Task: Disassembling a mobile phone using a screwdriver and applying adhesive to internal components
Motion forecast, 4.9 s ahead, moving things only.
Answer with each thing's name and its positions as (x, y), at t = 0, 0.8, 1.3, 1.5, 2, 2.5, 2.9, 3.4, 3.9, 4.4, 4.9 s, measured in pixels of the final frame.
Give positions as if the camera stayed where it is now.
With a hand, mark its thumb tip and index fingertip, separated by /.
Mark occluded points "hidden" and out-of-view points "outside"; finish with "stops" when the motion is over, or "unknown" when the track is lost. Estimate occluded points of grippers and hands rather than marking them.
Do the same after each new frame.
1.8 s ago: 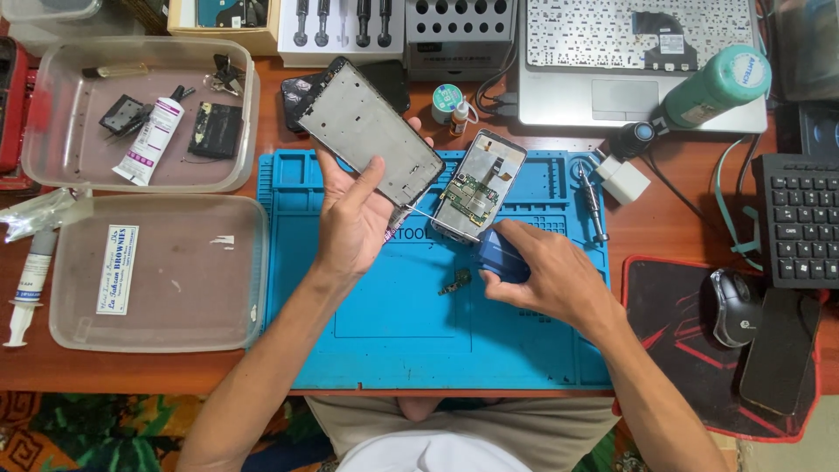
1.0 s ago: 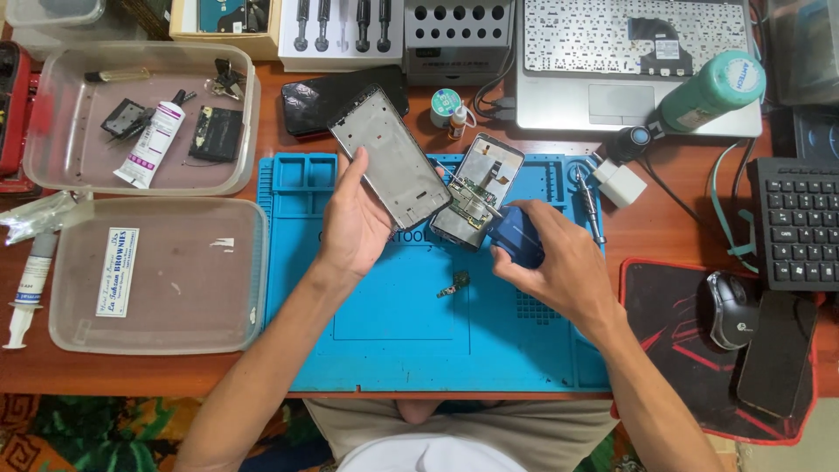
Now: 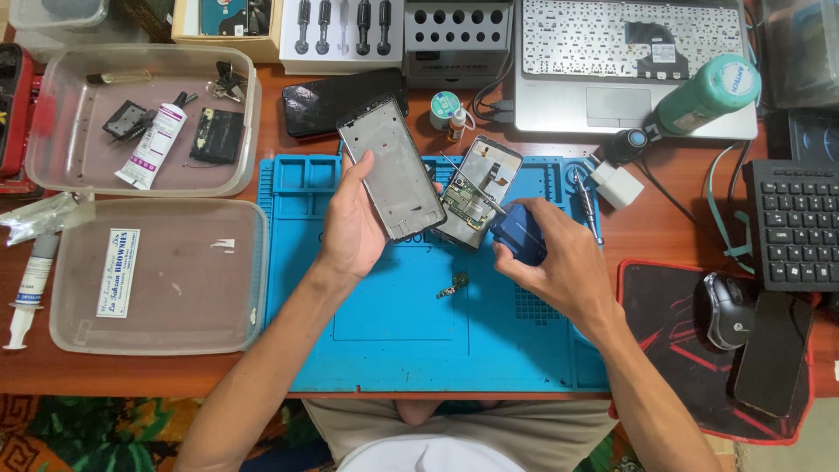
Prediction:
grey phone mid-frame with black rim: (391, 170) (391, 170) (386, 164) (387, 164) (384, 162) (382, 155) (389, 158) (400, 170) (394, 162) (402, 157) (393, 155)
blue rotary tool with metal rod: (519, 235) (520, 235) (521, 235) (521, 234) (521, 235) (519, 235) (518, 236) (520, 236) (524, 234) (526, 234) (558, 225)
left hand: (372, 153)/(366, 121) (398, 190)/(366, 121) (396, 183)/(377, 128) (393, 178)/(379, 129) (391, 175)/(376, 130) (382, 162)/(379, 122) (346, 146)/(398, 122) (374, 155)/(381, 123) (393, 160)/(381, 117) (418, 196)/(380, 139) (403, 180)/(385, 128)
right hand: (491, 247)/(513, 208) (493, 249)/(514, 209) (495, 248)/(513, 207) (494, 248)/(512, 207) (494, 247)/(512, 207) (492, 250)/(511, 210) (491, 250)/(511, 208) (491, 252)/(512, 208) (496, 246)/(514, 205) (498, 245)/(517, 202) (538, 209)/(566, 179)

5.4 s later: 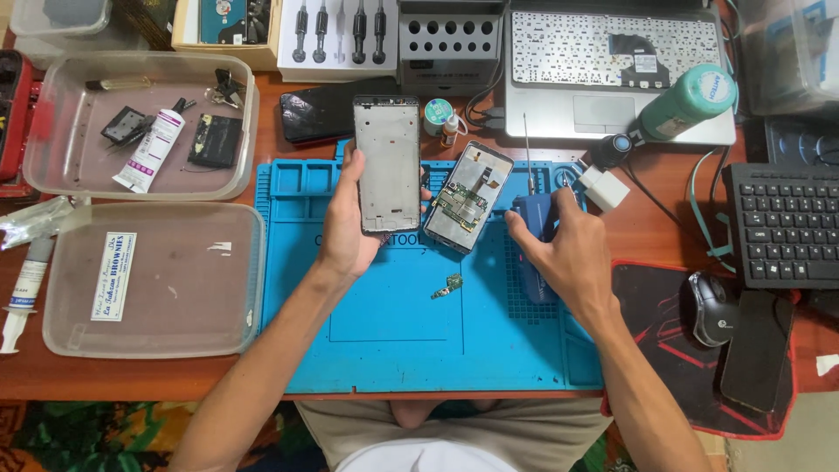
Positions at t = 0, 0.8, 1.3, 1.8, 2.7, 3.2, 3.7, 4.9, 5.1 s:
grey phone mid-frame with black rim: (388, 164) (369, 155) (355, 149) (350, 157) (340, 158) (341, 173) (339, 178) (326, 196) (326, 196)
blue rotary tool with metal rod: (535, 240) (531, 257) stops
white and purple adhesive tube: hidden (388, 221) (388, 221) (388, 221) (388, 221) (388, 221) (388, 221) (427, 211) (443, 212)
small black tube cap: hidden (420, 178) (420, 178) (420, 178) (420, 178) (420, 178) (420, 178) (370, 179) (389, 195)
left hand: (352, 154)/(383, 133) (328, 143)/(363, 121) (324, 139)/(346, 116) (371, 162)/(359, 133) (354, 164)/(334, 114) (329, 150)/(325, 134) (339, 165)/(323, 148) (420, 200)/(410, 182) (435, 221)/(433, 200)
right hand: (506, 218)/(543, 213) (506, 210)/(541, 216) (585, 177)/(580, 202) (529, 214)/(540, 236) unknown

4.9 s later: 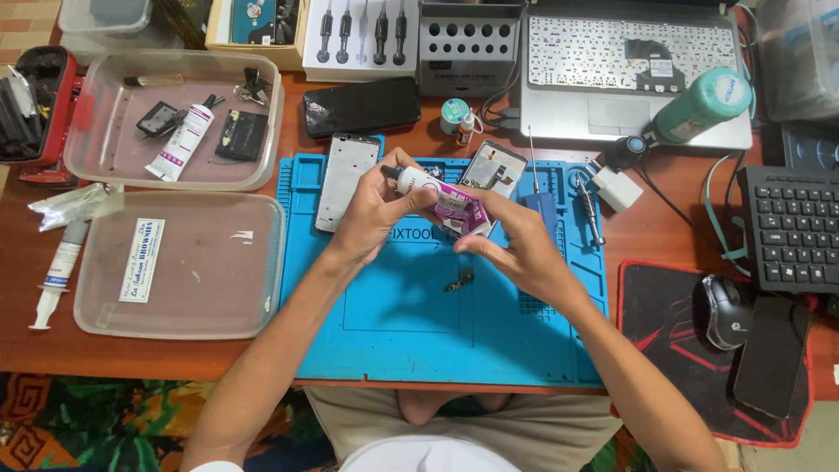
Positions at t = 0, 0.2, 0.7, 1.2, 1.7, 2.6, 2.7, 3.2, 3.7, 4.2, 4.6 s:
white and purple adhesive tube: (443, 203) (458, 204) (471, 199) (491, 189) (480, 199) (470, 198) (471, 200) (473, 201) (498, 196) (482, 206) (561, 173)
small black tube cap: (389, 172) (407, 188) (422, 176) (440, 172) hidden hidden hidden hidden hidden hidden (381, 156)
left hand: (437, 192)/(427, 176) (451, 212)/(449, 193) (450, 209)/(459, 177) (440, 187)/(457, 173) (434, 185)/(442, 206) (428, 170)/(409, 221) (427, 170)/(400, 227) (432, 172)/(410, 222) (434, 193)/(432, 207) (435, 177)/(424, 221) (378, 141)/(382, 186)
right hand: (450, 248)/(448, 190) (460, 230)/(464, 201) (474, 217)/(464, 202) (488, 193)/(479, 203) (479, 201)/(471, 210) (495, 205)/(472, 180) (499, 205)/(473, 180) (501, 205)/(474, 182) (524, 201)/(497, 182) (514, 205)/(481, 191) (567, 172)/(554, 153)

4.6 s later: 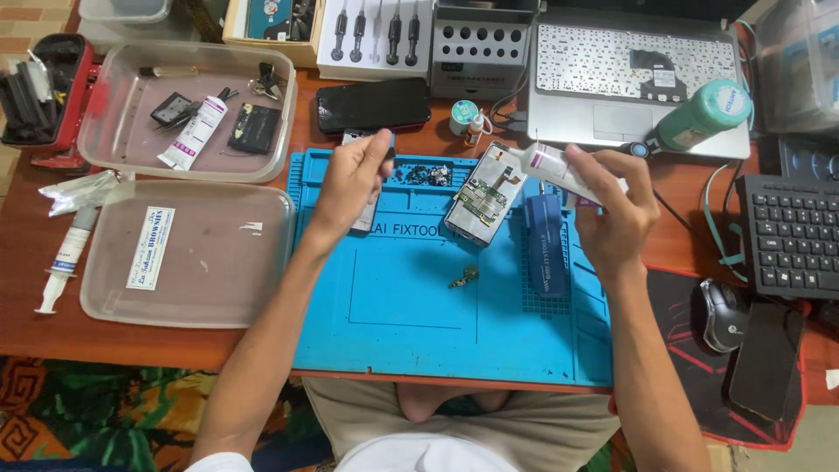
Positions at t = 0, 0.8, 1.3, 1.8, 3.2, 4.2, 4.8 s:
grey phone mid-frame with black rim: (366, 199) (366, 199) (366, 199) (366, 199) (366, 199) (366, 199) (374, 177)
white and purple adhesive tube: (566, 173) (505, 190) (499, 195) (498, 197) (502, 195) (533, 176) (532, 175)
small black tube cap: (391, 153) hidden hidden hidden hidden (421, 206) (421, 206)
left hand: (391, 138)/(392, 182) (445, 185)/(449, 169) (443, 183)/(446, 177) (440, 180)/(445, 180) (430, 171)/(435, 180) (405, 164)/(415, 166) (376, 166)/(348, 129)
right hand: (573, 171)/(561, 153) (506, 205)/(498, 179) (499, 206)/(490, 177) (500, 207)/(497, 174) (509, 202)/(505, 177) (532, 192)/(530, 173) (531, 191)/(529, 170)

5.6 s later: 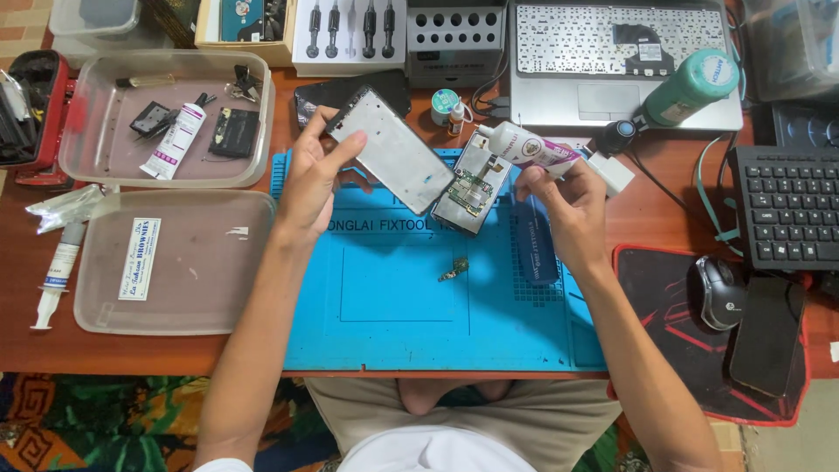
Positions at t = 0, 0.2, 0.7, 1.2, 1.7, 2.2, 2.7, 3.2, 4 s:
grey phone mid-frame with black rim: (389, 151) (423, 146) (440, 165) (440, 158) (453, 183) (421, 226) stops
white and purple adhesive tube: (534, 149) (543, 149) (570, 143) (538, 146) (538, 146) (484, 179) (475, 188) stops
left hand: (364, 136)/(354, 124) (402, 170)/(390, 138) (415, 179)/(425, 157) (419, 195)/(428, 154) (426, 189)/(457, 173) (405, 157)/(474, 201) (406, 162)/(457, 168) (415, 172)/(459, 178) (416, 172)/(461, 174)
right hand: (530, 168)/(525, 151) (536, 166)/(535, 147) (561, 162)/(561, 142) (532, 165)/(529, 145) (536, 165)/(531, 143) (484, 198)/(483, 183) (472, 204)/(475, 183) (468, 208)/(471, 182) (468, 205)/(466, 190)

